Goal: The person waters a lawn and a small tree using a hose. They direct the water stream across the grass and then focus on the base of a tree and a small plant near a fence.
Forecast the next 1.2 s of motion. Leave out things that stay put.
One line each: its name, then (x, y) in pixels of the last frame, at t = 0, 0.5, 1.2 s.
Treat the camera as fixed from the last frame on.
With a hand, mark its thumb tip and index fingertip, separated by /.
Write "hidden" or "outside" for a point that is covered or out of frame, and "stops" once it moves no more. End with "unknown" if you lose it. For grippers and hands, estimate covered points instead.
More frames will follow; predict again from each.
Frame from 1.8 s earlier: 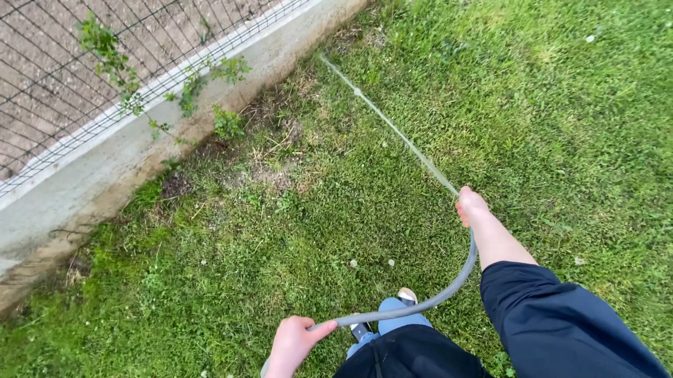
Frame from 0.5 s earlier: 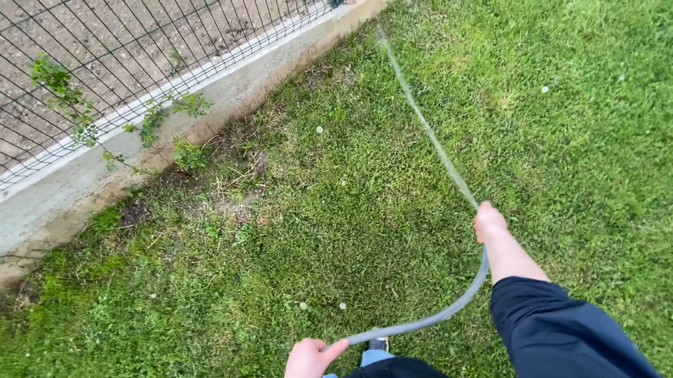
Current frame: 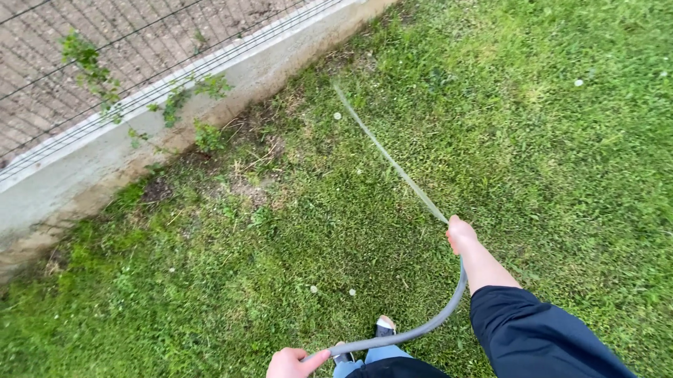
gray garden hose: (431, 324) (417, 335) (443, 325)
left hand: (329, 352)/(297, 370) (311, 361)/outside (340, 343)/(310, 358)
right hand: (464, 229)/(455, 234) (430, 232)/(426, 244) (484, 216)/(475, 231)

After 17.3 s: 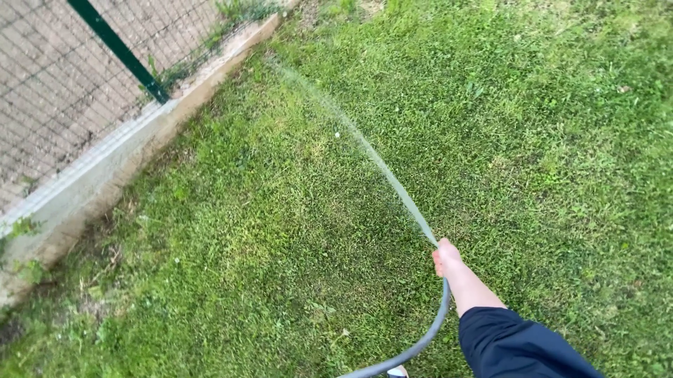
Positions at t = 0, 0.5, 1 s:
gray garden hose: (425, 341) (433, 361) outside
right hand: (441, 241)/(435, 253) (481, 262)/(469, 271) (545, 294)/(529, 299)

